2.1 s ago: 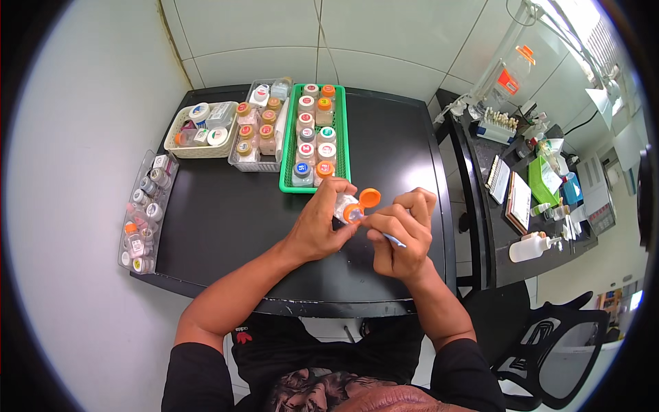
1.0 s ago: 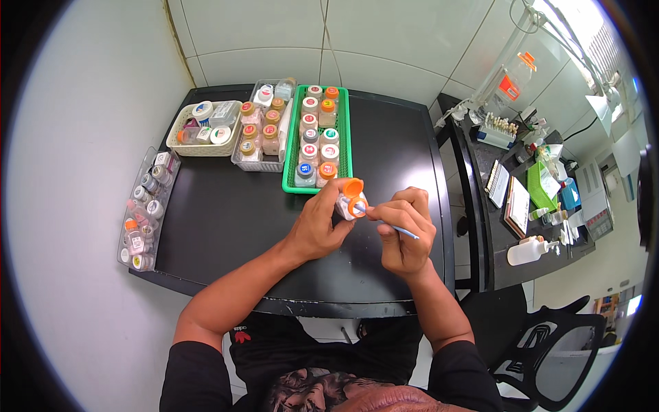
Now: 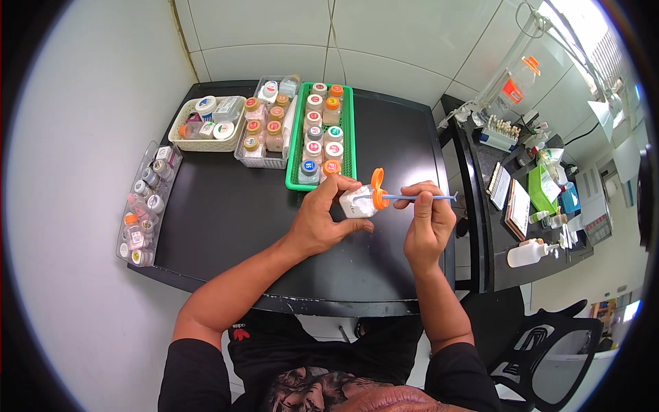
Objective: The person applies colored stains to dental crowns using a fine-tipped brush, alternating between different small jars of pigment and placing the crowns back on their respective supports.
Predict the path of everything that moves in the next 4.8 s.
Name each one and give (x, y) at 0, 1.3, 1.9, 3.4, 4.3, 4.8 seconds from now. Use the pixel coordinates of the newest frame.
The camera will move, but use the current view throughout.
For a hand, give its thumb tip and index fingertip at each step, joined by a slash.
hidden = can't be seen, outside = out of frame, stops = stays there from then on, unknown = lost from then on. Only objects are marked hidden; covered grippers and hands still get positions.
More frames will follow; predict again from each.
light blue dental spatula: (408, 198) (404, 200) (395, 224) (391, 237) (390, 237) (395, 239)
orange-capped jar of white powder: (361, 202) (361, 203) (356, 208) (353, 211) (352, 211) (356, 214)
right hand: (424, 189)/(403, 190) (414, 192)/(396, 195) (374, 217)/(381, 211) (365, 229)/(372, 219) (366, 231)/(375, 220) (365, 235)/(370, 224)

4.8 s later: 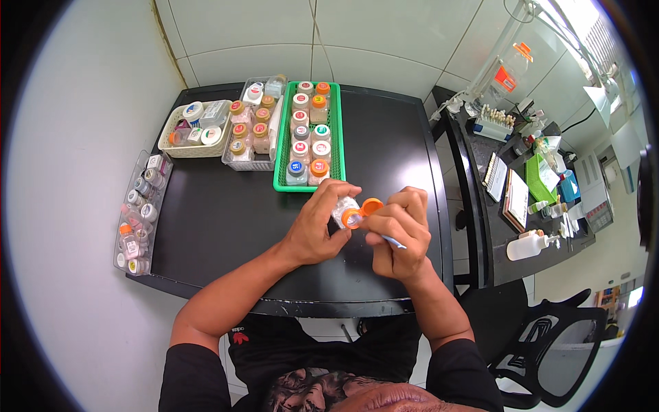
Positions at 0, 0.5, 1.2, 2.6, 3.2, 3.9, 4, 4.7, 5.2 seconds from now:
right hand: (355, 235)/(360, 224) (354, 230)/(362, 222) (361, 220)/(368, 213) (353, 235)/(359, 222) (357, 233)/(364, 220) (358, 234)/(364, 221) (356, 238)/(362, 224) (354, 232)/(363, 221) (360, 230)/(370, 217)

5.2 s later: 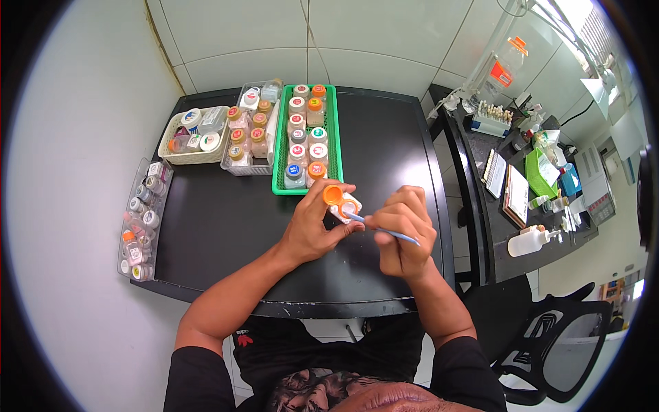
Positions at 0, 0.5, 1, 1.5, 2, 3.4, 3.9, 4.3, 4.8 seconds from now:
light blue dental spatula: (382, 229) (397, 209) (406, 189) (402, 199) (379, 217) (361, 112) (357, 100) (392, 112) (393, 218)
orange-capped jar of white powder: (345, 207) (345, 207) (344, 206) (346, 210) (343, 207) (315, 117) stops
orange-capped jar of beige powder: (314, 110) (314, 110) (314, 110) (314, 110) (314, 110) (314, 110) (323, 107) (351, 124) (358, 206)
left hand: (358, 225)/(356, 186) (358, 219)/(354, 180) (356, 217)/(349, 175) (354, 224)/(341, 176) (357, 227)/(354, 185) (375, 236)/(367, 224) (375, 234)/(369, 222) (364, 200)/(336, 167) (373, 223)/(364, 176)
right hand: (358, 231)/(368, 218) (381, 211)/(390, 198) (426, 180)/(405, 173) (395, 193)/(391, 182) (362, 205)/(361, 193) (324, 118)/(330, 106) (328, 107)/(325, 94) (370, 114)/(373, 101) (366, 194)/(373, 182)

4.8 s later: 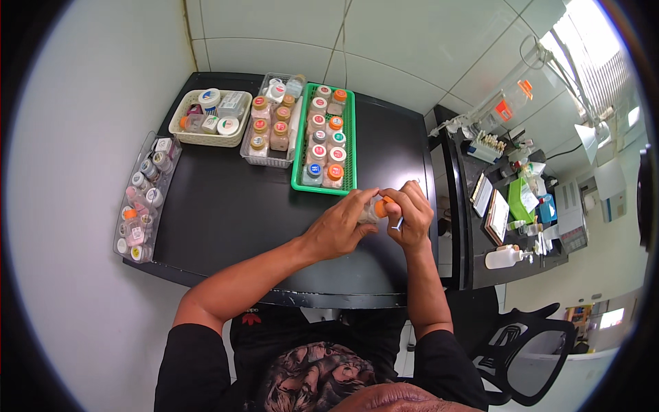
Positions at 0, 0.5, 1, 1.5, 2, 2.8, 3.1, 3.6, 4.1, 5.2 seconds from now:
light blue dental spatula: (397, 224) (442, 207) (429, 222) (400, 225) (403, 213) (409, 210) (414, 208) (412, 208) (413, 201) (412, 210)
orange-capped jar of beige powder: (374, 210) (367, 210) (360, 200) (360, 194) (363, 198) (366, 199) (367, 200) (369, 201) stops
left hand: (375, 225)/(374, 183) (364, 219)/(367, 191) (345, 195)/(358, 175) (349, 201)/(354, 172) (358, 207)/(356, 176) (362, 211)/(358, 176) (363, 212)/(358, 178) (365, 214)/(361, 181) stops
right hand: (379, 200)/(383, 190) (429, 193)/(430, 184) (433, 244)/(430, 216) (385, 233)/(393, 216) (397, 208)/(392, 205) (408, 203)/(398, 204) (426, 204)/(408, 203) (418, 204)/(404, 200) (435, 191)/(414, 195) (419, 202)/(403, 204)

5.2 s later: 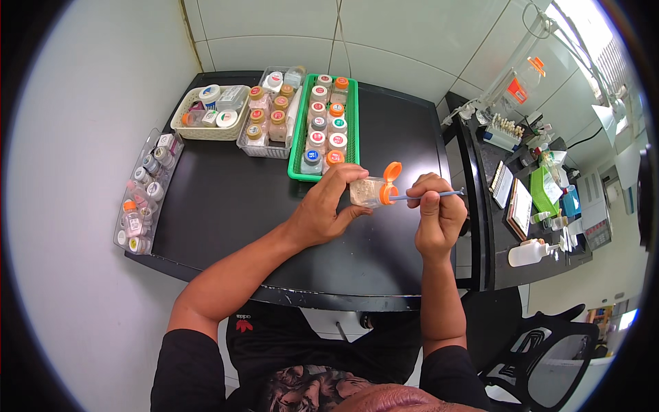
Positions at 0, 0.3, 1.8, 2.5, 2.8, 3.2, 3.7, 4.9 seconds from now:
light blue dental spatula: (420, 197) (420, 203) (424, 197) (419, 200) (407, 211) (403, 208) (412, 218) (416, 208)
orange-capped jar of beige powder: (371, 193) (368, 192) (373, 187) (365, 185) (358, 193) (354, 191) (361, 200) (368, 188)
left hand: (369, 210)/(365, 171) (368, 210)/(362, 171) (362, 198)/(368, 162) (365, 201)/(353, 171) (356, 207)/(365, 164) (359, 201)/(360, 167) (359, 211)/(368, 173) (365, 202)/(370, 161)
right hand: (427, 187)/(410, 191) (411, 193)/(405, 195) (435, 194)/(416, 191) (415, 197)/(410, 191) (393, 205)/(395, 200) (389, 203)/(390, 200) (399, 211)/(400, 209) (401, 206)/(401, 197)

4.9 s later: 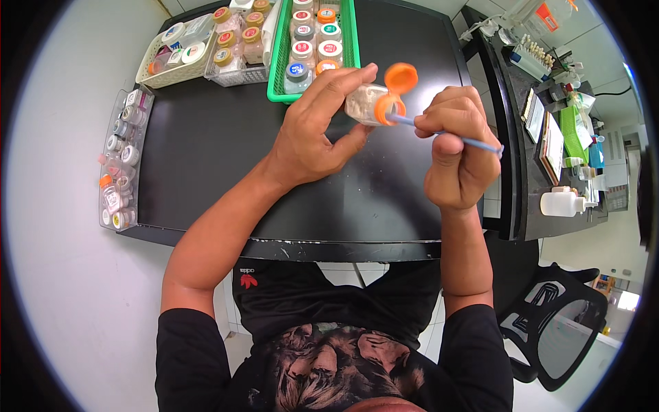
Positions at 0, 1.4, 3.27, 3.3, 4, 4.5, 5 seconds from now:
light blue dental spatula: (443, 132) (435, 133) (391, 165) (389, 160) (407, 158) (385, 153) (395, 148)
orange-capped jar of beige powder: (373, 105) (369, 107) (335, 109) (335, 109) (340, 107) (335, 105) (345, 101)
left hand: (370, 124)/(373, 70) (367, 122)/(366, 81) (362, 111)/(329, 85) (362, 112)/(328, 86) (351, 109)/(345, 70) (349, 111)/(347, 73) (354, 115)/(349, 66)
right hand: (421, 129)/(420, 116) (419, 129)/(418, 118) (358, 168)/(369, 144) (357, 165)/(370, 141) (372, 155)/(385, 132) (360, 150)/(373, 131) (371, 143)/(384, 127)

